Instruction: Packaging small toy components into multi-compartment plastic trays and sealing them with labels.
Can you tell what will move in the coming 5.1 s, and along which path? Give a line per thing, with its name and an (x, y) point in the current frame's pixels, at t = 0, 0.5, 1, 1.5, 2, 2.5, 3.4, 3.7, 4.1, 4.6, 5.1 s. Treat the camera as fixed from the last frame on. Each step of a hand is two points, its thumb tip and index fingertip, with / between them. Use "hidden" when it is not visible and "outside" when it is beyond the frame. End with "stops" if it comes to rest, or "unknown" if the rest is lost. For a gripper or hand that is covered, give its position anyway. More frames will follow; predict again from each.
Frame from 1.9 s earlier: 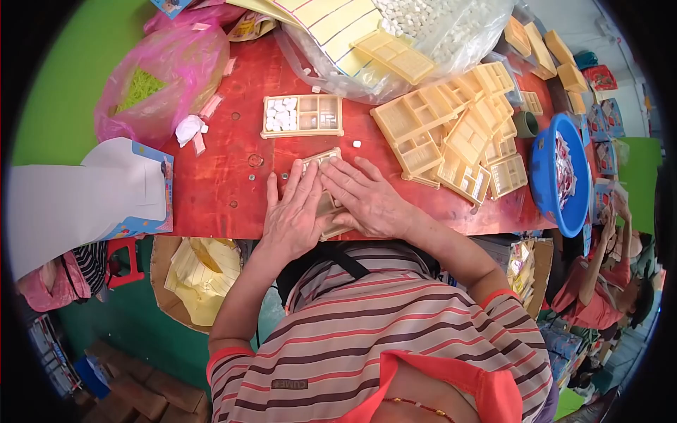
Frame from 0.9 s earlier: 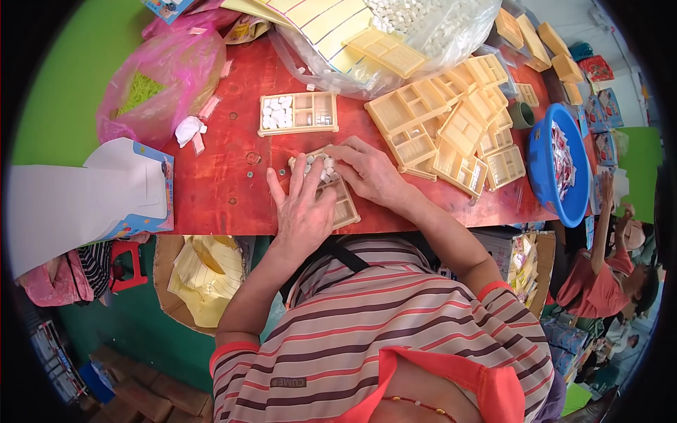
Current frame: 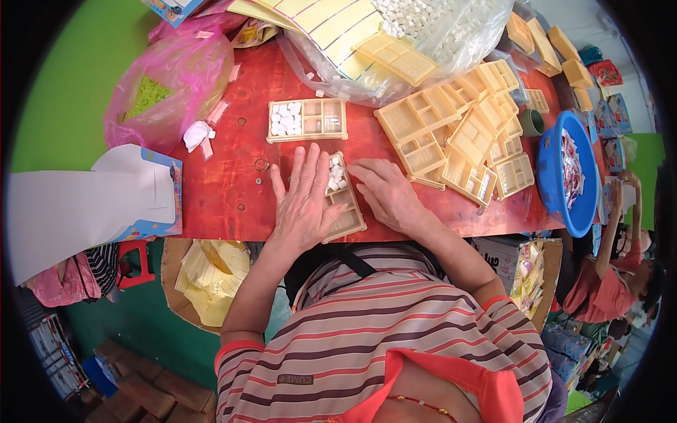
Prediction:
beige compartment tray: (333, 198) (324, 197) (276, 209) (254, 200) (244, 194) (240, 201) (231, 198) (235, 199) (239, 200) (239, 198) (246, 197)
bunch of thin green sticks: hidden hidden hidden hidden hidden hidden hidden hidden (134, 82) (143, 117) (193, 144)
left hand: (340, 204)/(322, 153) (345, 214)/(339, 171) (289, 224)/(287, 182) (278, 221)/(265, 179) (267, 216)/(259, 174) (258, 200)/(252, 172) (244, 206)/(234, 182) (242, 207)/(232, 184) (245, 208)/(235, 186) (247, 211)/(233, 187) (216, 194)/(206, 173)
right hand: (362, 187)/(352, 166) (354, 207)/(346, 184) (307, 227)/(296, 211) (284, 207)/(272, 197) (227, 150)/(219, 144) (176, 102)/(180, 98) (175, 108)/(178, 103) (175, 105)/(178, 100) (165, 80)/(171, 81) (200, 105)/(192, 100) (254, 138)/(255, 134)

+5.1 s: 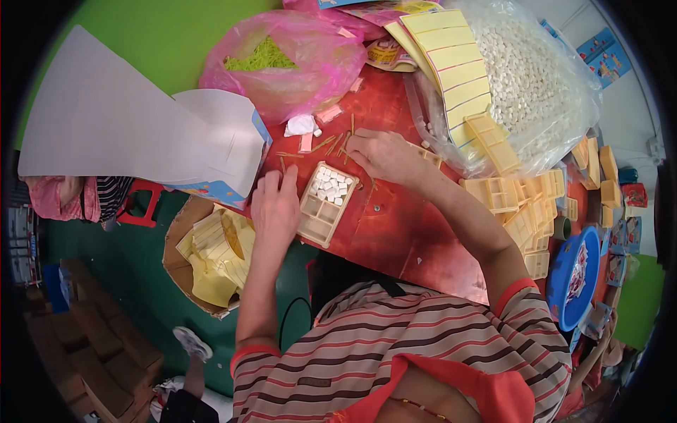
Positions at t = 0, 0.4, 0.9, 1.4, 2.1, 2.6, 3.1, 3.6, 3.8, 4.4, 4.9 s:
bunch of thin green sticks: (338, 145) (346, 132) (348, 141) stops
left hand: (295, 189)/(294, 165) (289, 181)/(281, 176) (290, 222)/(281, 208) (312, 228)/(303, 215) (302, 232)/(296, 218) (299, 236)/(291, 221) (311, 241)/(299, 224) (310, 241)/(298, 224) (303, 239)/(292, 222) (308, 236)/(297, 220) (320, 238)/(311, 218)
right hand: (354, 155)/(355, 151) (328, 162)/(330, 158) (303, 161)/(302, 158) (306, 154)/(306, 152) (308, 148)/(313, 143) (296, 150)/(297, 149) (314, 219)/(321, 214) (340, 110)/(338, 105) (342, 110)/(339, 104) (324, 195)/(334, 194) (318, 221)/(321, 212)

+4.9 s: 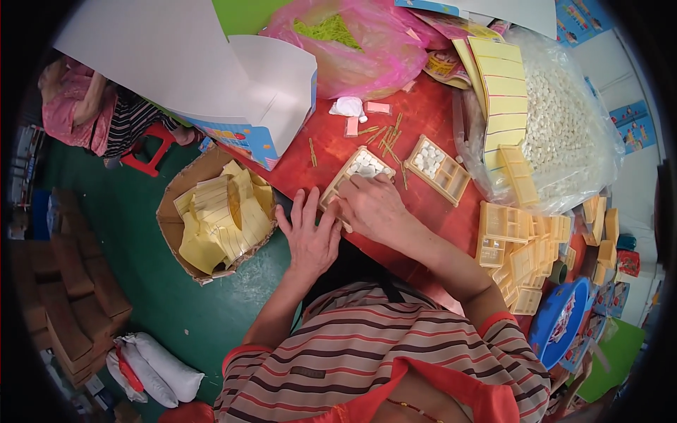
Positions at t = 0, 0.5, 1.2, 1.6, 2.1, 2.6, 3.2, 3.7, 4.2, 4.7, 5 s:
beige compartment tray: (354, 185) (354, 185) (331, 172) stops
beige compartment tray: (438, 170) (438, 170) (438, 170) (438, 170) (438, 171) (433, 177) (429, 186) (427, 184) (424, 180) (420, 174) (409, 161)
small pink pad: hidden hidden (382, 117) (382, 117) (382, 117) (382, 117) (382, 117) (382, 117) (382, 117) (411, 134) hidden
left hand: (336, 223)/(334, 202) (345, 238)/(346, 211) (326, 214)/(319, 186) (329, 210)/(319, 179) (387, 216)/(397, 192) (391, 195)/(401, 179) (383, 180)/(386, 178) (409, 204)/(416, 202) (425, 221)/(432, 209) (398, 223)/(411, 204) (395, 216)/(410, 200)
right hand: (341, 206)/(347, 197) (335, 168)/(333, 164) (358, 200)/(357, 164) (323, 202)/(329, 154) (434, 202)/(443, 188) (422, 210)/(423, 197) (436, 215)/(438, 204) (445, 216)/(446, 206) (408, 146)/(409, 139) (418, 147)/(421, 142) (428, 195)/(432, 191)

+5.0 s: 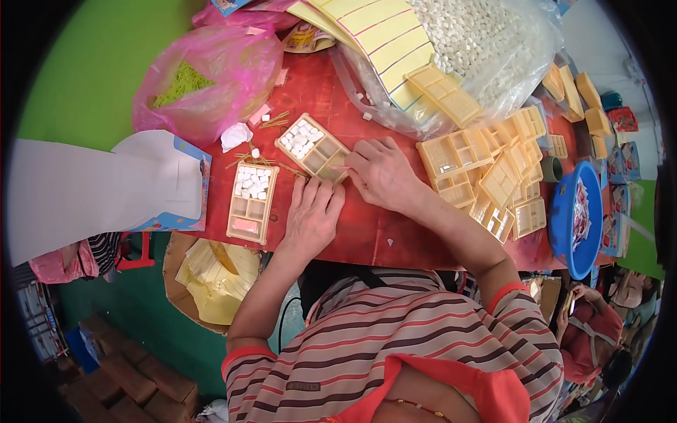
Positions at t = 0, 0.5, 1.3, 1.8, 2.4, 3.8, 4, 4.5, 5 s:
beige compartment tray: (253, 202) (253, 202) (242, 197) (230, 198) stops
beige compartment tray: (315, 150) (320, 147) (344, 148) stops
beige compartment tray: (454, 153) (454, 153) (454, 153) (454, 153) (454, 153) (428, 166) (416, 162) (346, 217) (335, 209)
small white cube: (255, 152) (255, 152) (255, 152) (310, 155) (382, 163) (429, 143) (429, 143) (349, 199) (345, 195)
left hand: (334, 207)/(339, 186) (329, 204)/(332, 184) (259, 208)/(245, 179) (253, 160)/(247, 150) (374, 168)/(374, 162) (409, 168)/(390, 135) (394, 157)/(384, 126) (323, 203)/(310, 169) (313, 199)/(301, 165)
right hand: (353, 171)/(354, 165) (355, 182)/(342, 167) (341, 210)/(337, 204) (380, 151)/(380, 142) (401, 170)/(401, 161) (429, 196)/(434, 185) (413, 187)/(419, 175) (403, 162)/(403, 156) (377, 151)/(377, 143)

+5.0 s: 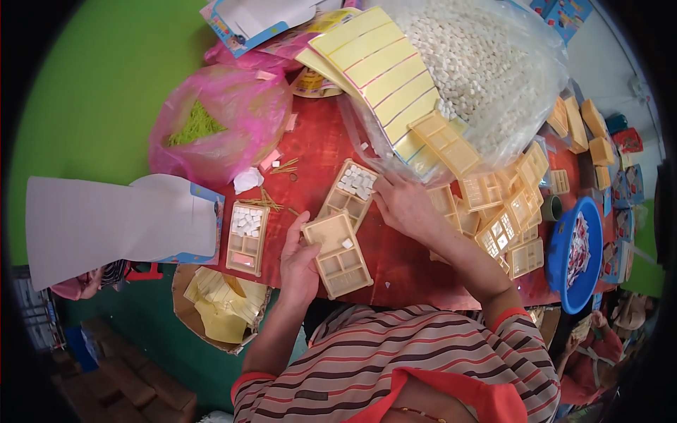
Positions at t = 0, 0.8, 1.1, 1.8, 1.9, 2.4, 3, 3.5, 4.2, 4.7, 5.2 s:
beige compartment tray: (337, 255) (416, 126) (436, 108) (442, 117) (443, 123) (398, 236) (377, 261) (375, 256) stops
small white cube: (347, 243) (428, 115) hidden hidden hidden hidden hidden hidden hidden hidden hidden
left hand: (318, 245)/(308, 211) (404, 103)/(400, 80) (426, 85)/(426, 69) (435, 98)/(430, 75) (434, 104)/(430, 80) (389, 221)/(393, 182) (357, 265)/(357, 235) (374, 275)/(377, 259) (383, 273)/(384, 236) (377, 271)/(380, 224) (362, 269)/(376, 222)
right hand: (379, 200)/(380, 192) (449, 92)/(446, 66) (457, 67)/(454, 57) (464, 89)/(460, 67) (472, 90)/(469, 69) (420, 204)/(408, 190) (400, 240)/(394, 226) (404, 254)/(405, 247) (394, 251)/(397, 246) (390, 270)/(390, 265) (385, 267)/(386, 264)

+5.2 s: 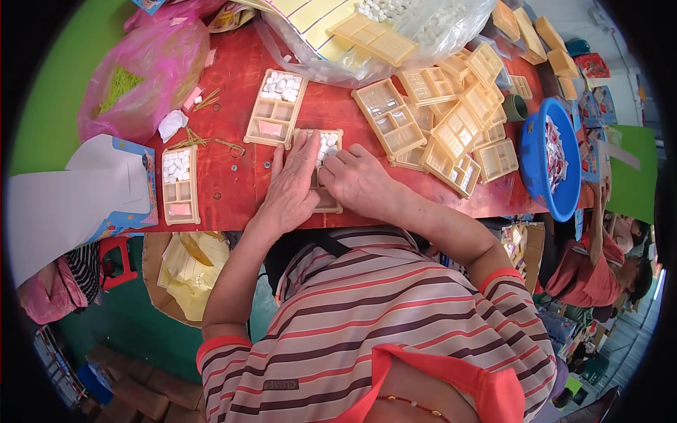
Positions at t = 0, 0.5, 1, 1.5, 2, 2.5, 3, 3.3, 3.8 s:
beige compartment tray: (389, 118) (389, 118) (388, 116) (393, 132) (379, 171) (373, 176) stops
left hand: (308, 190)/(312, 132) (315, 187)/(313, 137) (359, 145)/(357, 131) (370, 104)/(370, 100) (331, 168)/(327, 133) (310, 169)/(305, 140) (317, 156)/(314, 147) (300, 158)/(299, 142) (300, 164)/(298, 144)
right hand: (334, 183)/(334, 178) (373, 128)/(373, 123) (395, 116)/(389, 107) (392, 126)/(389, 121) (382, 172)/(382, 166) (345, 160)/(348, 153) (376, 155)/(377, 147) (386, 157)/(386, 145) (326, 159)/(328, 152)

